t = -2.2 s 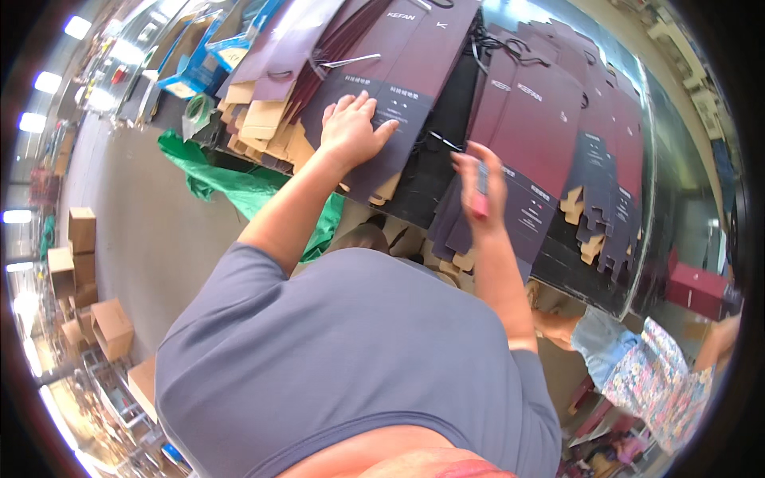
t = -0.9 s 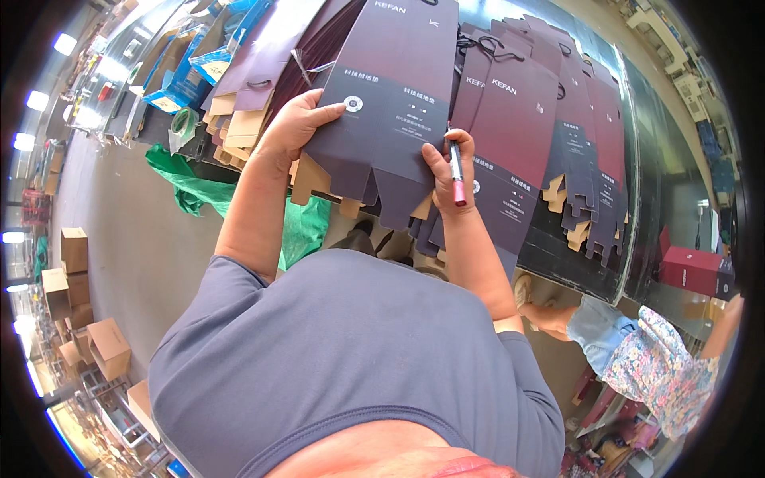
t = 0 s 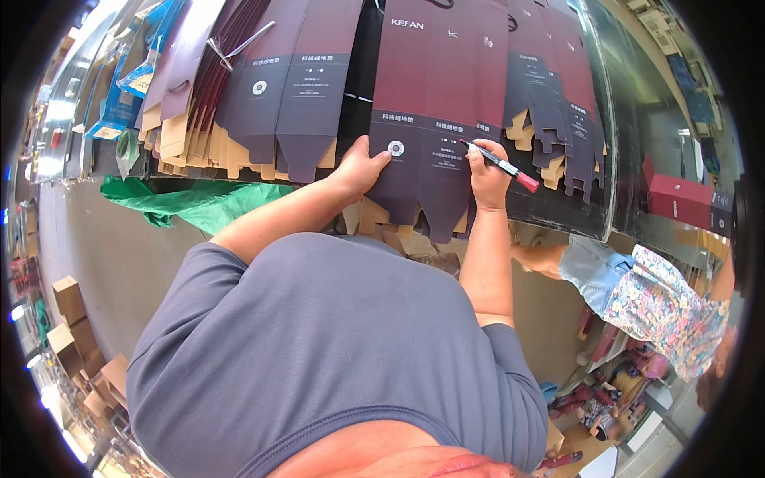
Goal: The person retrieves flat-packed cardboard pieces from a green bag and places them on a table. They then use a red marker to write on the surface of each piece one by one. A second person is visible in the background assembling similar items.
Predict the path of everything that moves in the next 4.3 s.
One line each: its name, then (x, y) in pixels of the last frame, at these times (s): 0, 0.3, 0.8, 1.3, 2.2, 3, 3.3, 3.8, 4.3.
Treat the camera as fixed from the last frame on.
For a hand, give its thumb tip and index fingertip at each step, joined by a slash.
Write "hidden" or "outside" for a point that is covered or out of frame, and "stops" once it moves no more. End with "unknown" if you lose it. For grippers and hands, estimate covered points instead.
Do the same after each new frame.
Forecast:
red marker pen: (502, 165) (499, 164) (504, 163) (568, 218) (486, 175) (531, 177) (429, 102) (405, 107) (520, 199)
flat maroon cardboard box: (428, 96) (426, 93) (427, 95) (453, 98) (439, 103) (481, 84) stops
flat maroon cardboard box: (293, 57) (293, 57) (293, 57) (293, 57) (293, 57) (293, 57) (299, 55) (358, 16) (452, 105)
left hand: (390, 152)/(384, 146) (391, 152)/(387, 146) (392, 151)/(386, 142) (430, 153)/(427, 109) (396, 161)/(391, 117) (333, 90)/(318, 62) (276, 105)/(237, 82) (272, 72)/(282, 62) (405, 147)/(402, 141)
right hand: (471, 149)/(475, 144) (467, 148)/(471, 145) (478, 142)/(479, 140) (564, 187)/(561, 184) (454, 158)/(460, 154) (518, 143)/(520, 130) (399, 81)/(394, 70) (399, 85)/(426, 68) (502, 170)/(505, 162)

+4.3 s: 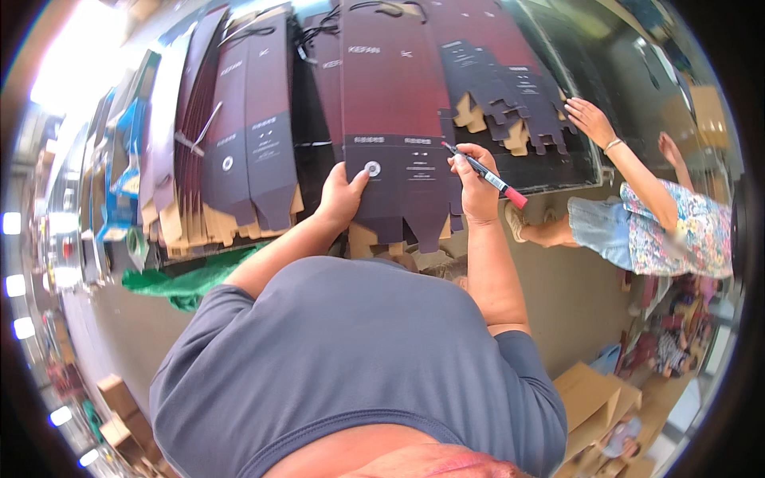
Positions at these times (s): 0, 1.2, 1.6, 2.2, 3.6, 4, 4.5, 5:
red marker pen: (488, 176) (510, 166) (502, 154) (445, 149) (322, 156) (274, 174) (495, 154) (465, 155)
flat maroon cardboard box: (392, 117) (344, 115) (348, 111) (356, 112) (413, 90) stops
flat maroon cardboard box: (249, 117) (249, 117) (249, 117) (249, 117) (254, 115) (233, 124) (375, 104) (379, 116)
left hand: (368, 171)/(364, 167) (366, 178)/(388, 118) (361, 174)/(326, 141) (354, 173)/(317, 138) (244, 162)/(218, 161) (210, 168)/(199, 165) (347, 160)/(344, 151) (357, 175)/(354, 168)
right hand: (459, 156)/(460, 148) (493, 139)/(488, 137) (479, 136)/(476, 132) (410, 144)/(413, 140) (304, 152)/(304, 133) (262, 174)/(265, 143) (475, 132)/(484, 106) (431, 151)/(432, 148)

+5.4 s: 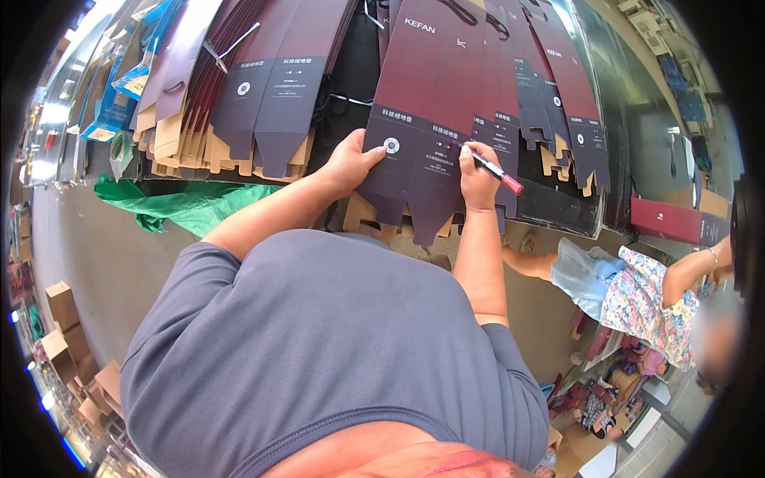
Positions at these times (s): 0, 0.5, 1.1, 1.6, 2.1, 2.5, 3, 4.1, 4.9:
red marker pen: (493, 170) (562, 215) (487, 180) (498, 176) (433, 144) (325, 121) (502, 168) (550, 206) (475, 165)
flat maroon cardboard box: (426, 100) (444, 100) (434, 99) (438, 92) (493, 87) stops
flat maroon cardboard box: (279, 54) (279, 54) (279, 54) (279, 54) (281, 55) (280, 53) (412, 79) (426, 91) (437, 83)
left hand: (386, 149)/(383, 141) (408, 135)/(389, 87) (389, 149)/(369, 114) (392, 144)/(374, 110) (258, 89)/(230, 81) (234, 90)/(226, 91) (375, 126)/(376, 125) (411, 114)/(417, 74) unknown
right hand: (464, 147)/(468, 145) (564, 187)/(558, 181) (460, 161)/(464, 156) (481, 151)/(485, 147) (408, 122)/(410, 106) (302, 117)/(321, 93) (484, 142)/(491, 123) (550, 173)/(542, 169) (447, 147)/(451, 143)

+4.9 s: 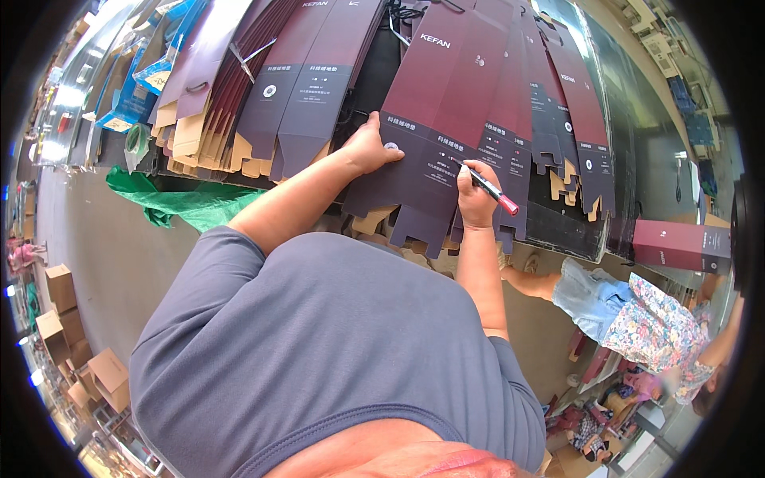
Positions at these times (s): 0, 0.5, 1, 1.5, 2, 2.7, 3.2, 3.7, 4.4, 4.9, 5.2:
red marker pen: (488, 186) (532, 200) (477, 166) (361, 135) (560, 205) (511, 192) (557, 230) (524, 214) (522, 207) (542, 164) (387, 143)
flat maroon cardboard box: (459, 107) (463, 102) (477, 92) (477, 92) hidden hidden hidden hidden hidden hidden hidden
flat maroon cardboard box: (306, 60) (306, 60) (313, 58) (310, 60) (453, 82) (458, 117) (502, 118) (474, 129) (473, 127) (481, 100) (481, 100)
flat maroon cardboard box: hidden hidden hidden hidden (313, 65) (313, 65) (313, 65) (313, 65) (313, 65) (313, 65) (331, 65)
right hand: (462, 168)/(466, 164) (522, 171)/(523, 164) (457, 137)/(460, 122) (344, 128)/(360, 104) (560, 182)/(560, 161) (488, 172)/(490, 170) (556, 197)/(551, 193) (504, 191)/(505, 189) (508, 181)/(511, 180) (532, 137)/(528, 127) (365, 131)/(374, 113)

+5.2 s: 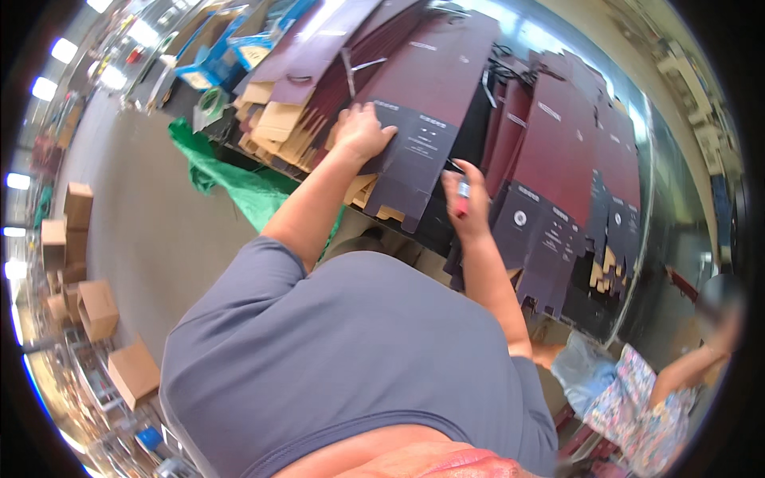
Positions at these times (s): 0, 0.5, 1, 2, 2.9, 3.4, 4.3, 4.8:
red marker pen: (463, 194) (438, 181) (571, 280) (564, 262) (555, 270) (557, 268) (525, 188) (562, 136)
flat maroon cardboard box: (424, 102) (422, 93) (520, 169) (522, 170) (537, 184) (536, 185) (585, 194) (585, 194)
flat maroon cardboard box: hidden hidden (439, 82) (439, 82) (439, 82) (439, 82) (431, 86) (416, 58)
left hand: (387, 128)/(365, 109) (368, 86)/(371, 99) (486, 179)/(488, 182) (490, 177)/(492, 180) (492, 213)/(485, 187) (489, 213)/(483, 187) (393, 124)/(367, 92) (298, 42)/(318, 23)
right hand: (446, 177)/(458, 162) (429, 166)/(450, 154) (571, 257)/(581, 245) (558, 237)/(558, 233) (542, 244)/(546, 242) (549, 243)/(551, 241) (507, 166)/(507, 158) (530, 100)/(563, 76)

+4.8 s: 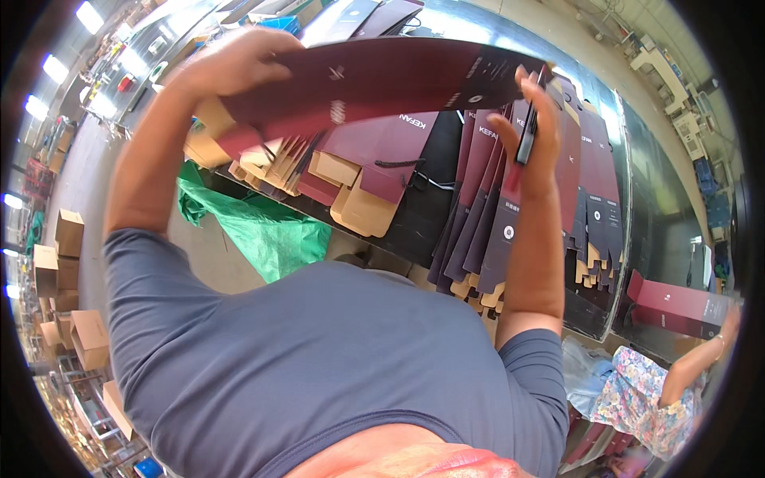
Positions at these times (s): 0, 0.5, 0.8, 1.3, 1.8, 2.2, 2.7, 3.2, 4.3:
red marker pen: (525, 141) (528, 91) (502, 158) (554, 267) (536, 268) (535, 267) (581, 327) (553, 277) (576, 292)
flat maroon cardboard box: (388, 81) (384, 25) (406, 90) (505, 190) (514, 197) (518, 200) (548, 209) (549, 212) (568, 205)
left hand: (286, 70)/(303, 53) outside (377, 119)/(374, 102) (473, 202)/(469, 190) (473, 207)/(468, 197) (474, 203)/(470, 195) (502, 217)/(493, 173) (480, 224)/(470, 202) (446, 164)/(432, 141)
right hand: (493, 112)/(522, 86) (470, 56)/(499, 37) (469, 133)/(486, 122) (543, 244)/(550, 235) (518, 250)/(521, 246) (520, 248)/(523, 245) (591, 303)/(586, 299) (541, 257)/(544, 253) (572, 267)/(573, 262)

